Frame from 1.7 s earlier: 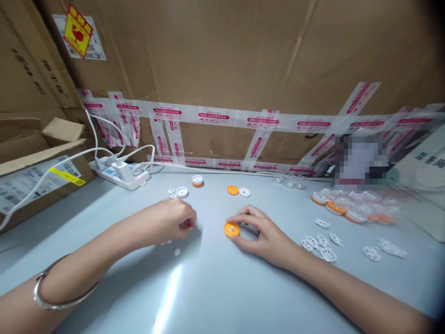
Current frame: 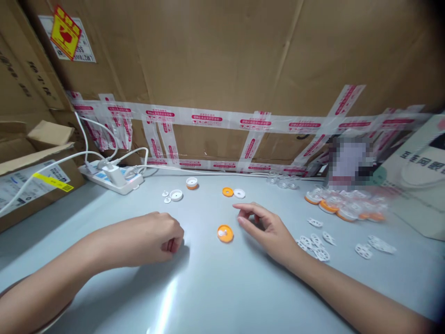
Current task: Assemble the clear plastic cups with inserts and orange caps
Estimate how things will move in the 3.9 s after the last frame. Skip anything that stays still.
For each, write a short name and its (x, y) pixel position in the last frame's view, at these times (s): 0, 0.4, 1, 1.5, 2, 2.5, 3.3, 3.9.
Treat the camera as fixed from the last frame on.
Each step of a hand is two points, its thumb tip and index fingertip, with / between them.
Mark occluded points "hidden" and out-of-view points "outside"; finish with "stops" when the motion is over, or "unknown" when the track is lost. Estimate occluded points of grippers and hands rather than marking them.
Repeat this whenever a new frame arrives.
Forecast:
small white gear: hidden hidden hidden (227, 238) (233, 232) (232, 230) (229, 234) (230, 237)
left hand: (162, 248)/(170, 256) (167, 245)/(181, 245) (199, 230)/(211, 229) (222, 238)/(228, 231) (222, 237)/(228, 229) (218, 240)/(227, 240) (219, 239)/(227, 242) (218, 240)/(225, 244)
right hand: (239, 218)/(232, 209) (243, 216)/(236, 208) (241, 225)/(234, 221) (236, 243)/(227, 240) (238, 235)/(236, 240) (240, 234)/(235, 239) (238, 240)/(232, 242) (237, 242)/(230, 242)

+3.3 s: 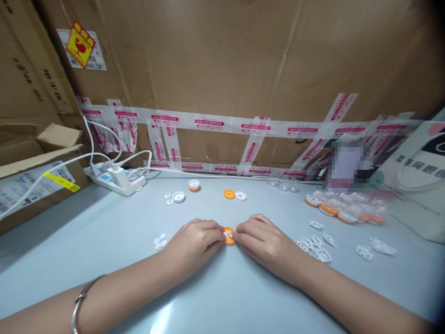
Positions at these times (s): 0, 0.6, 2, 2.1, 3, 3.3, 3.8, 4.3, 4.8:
orange round cap: (229, 236) (229, 236) (231, 243) (229, 243) (231, 246) stops
small white gear: (226, 235) (226, 235) (226, 244) (226, 243) (228, 246) stops
small white gear: (232, 235) (233, 237) (235, 245) stops
white round plastic housing: (194, 184) (194, 184) (194, 184) (194, 184) (194, 184) (194, 184) (194, 184) (193, 182) (219, 194)
left hand: (221, 240)/(229, 243) (221, 241)/(227, 245) (232, 253)/(233, 231) (232, 251)/(232, 233) (232, 251)/(234, 239) (231, 251)/(234, 242) (217, 224)/(218, 211) (202, 185)/(198, 182) (217, 185)/(224, 197)
right hand: (241, 240)/(235, 242) (240, 242)/(232, 242) (230, 259)/(235, 245) (232, 253)/(233, 247) (238, 247)/(235, 248) (241, 248)/(236, 252) (239, 259)/(238, 237) (238, 264)/(235, 239) (241, 232)/(239, 220)

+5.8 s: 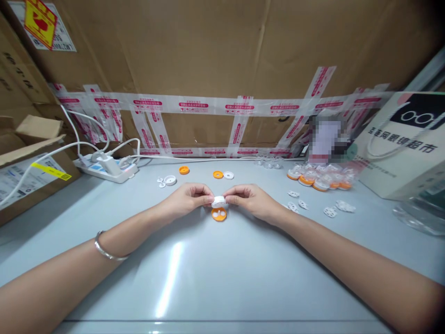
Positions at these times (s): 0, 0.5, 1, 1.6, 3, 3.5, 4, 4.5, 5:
orange round cap: (219, 214) (219, 214) (219, 214) (216, 215) (216, 217) (217, 218) (218, 212) (220, 200) (224, 199)
white round plastic housing: (219, 201) (219, 204) (217, 205) (217, 210) (218, 212) (218, 211) (219, 207) (218, 194) (221, 194)
left hand: (217, 199)/(214, 203) (216, 202)/(215, 204) (214, 202)/(214, 205) (210, 207)/(219, 216) (207, 210)/(218, 220) (211, 216)/(216, 220) (216, 215)/(219, 212) (218, 202)/(218, 199) (220, 205)/(225, 194)
right hand: (224, 199)/(221, 201) (223, 200)/(223, 202) (222, 202)/(222, 205) (222, 212)/(220, 218) (218, 222)/(221, 204) (221, 222)/(223, 205) (220, 217)/(226, 200) (218, 204)/(222, 194) (218, 208)/(229, 197)

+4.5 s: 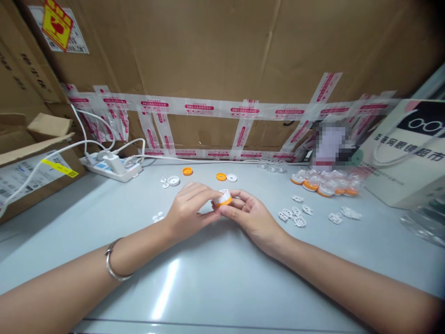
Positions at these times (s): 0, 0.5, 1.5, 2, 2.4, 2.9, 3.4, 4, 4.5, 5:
orange round cap: (225, 201) (229, 201) (230, 201) (223, 196) (231, 198) (231, 197) (233, 197) (230, 203) stops
left hand: (223, 204)/(223, 200) (225, 207)/(231, 195) (223, 205)/(235, 195) (222, 202)/(228, 193) (224, 207)/(237, 190) (225, 206)/(227, 195) (222, 206)/(231, 197) (220, 208)/(229, 201) (223, 211)/(223, 201) (224, 211)/(225, 202)
right hand: (223, 206)/(226, 196) (224, 209)/(235, 198) (226, 206)/(229, 199) (228, 201)/(225, 196) (231, 199)/(230, 199) (236, 195)/(228, 193) (235, 196)/(227, 193) (232, 200)/(225, 197) (231, 202)/(225, 199) (229, 202)/(223, 200)

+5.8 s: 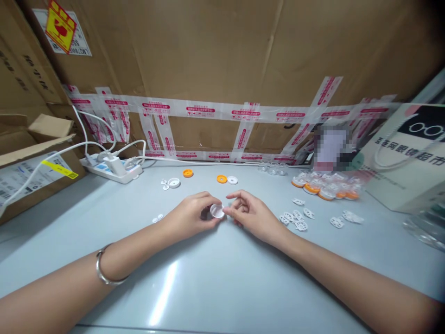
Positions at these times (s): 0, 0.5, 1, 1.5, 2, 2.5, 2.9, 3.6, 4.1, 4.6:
white perforated plastic insert: (298, 201) (298, 201) (297, 200) (237, 205) (232, 214) (225, 200) (212, 182) (221, 197) (218, 198) (225, 201)
white perforated plastic holder: (337, 222) (337, 222) (337, 222) (337, 222) (337, 222) (339, 223) (340, 224) (248, 193) (224, 198) (227, 208)
left hand: (219, 219)/(224, 210) (216, 217)/(221, 210) (216, 217)/(223, 208) (224, 214)/(237, 199) (225, 215)/(243, 208) (221, 205)/(229, 198) (213, 187)/(213, 175) (223, 207)/(232, 187) (221, 210)/(229, 192) (218, 206)/(232, 196)
right hand: (223, 211)/(226, 201) (304, 188)/(310, 193) (296, 201)/(302, 201) (238, 201)/(234, 195) (231, 216)/(229, 214) (280, 205)/(278, 202) (343, 230)/(333, 222) (249, 194)/(245, 199) (226, 203)/(213, 212) (229, 203)/(218, 207)

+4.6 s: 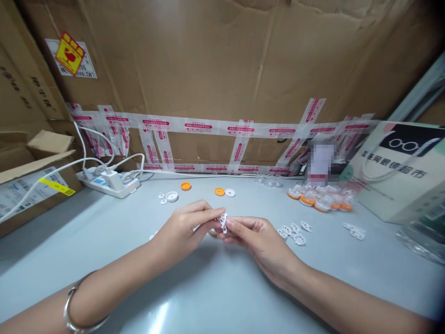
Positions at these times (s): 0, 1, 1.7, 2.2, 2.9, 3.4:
white perforated plastic insert: (222, 219) (220, 218) (219, 223) (216, 222) (217, 232) (219, 217)
white perforated plastic holder: (225, 225) (222, 224) (222, 226) (219, 223) (218, 234) (219, 217)
left hand: (215, 222)/(230, 213) (219, 218)/(225, 213) (215, 225)/(227, 219) (213, 226)/(223, 222) (216, 229)/(228, 227) (219, 228)/(225, 220)
right hand: (227, 220)/(216, 224) (225, 226)/(219, 222) (225, 226)/(221, 228) (224, 230)/(221, 227) (222, 230)/(219, 235) (223, 224)/(217, 230)

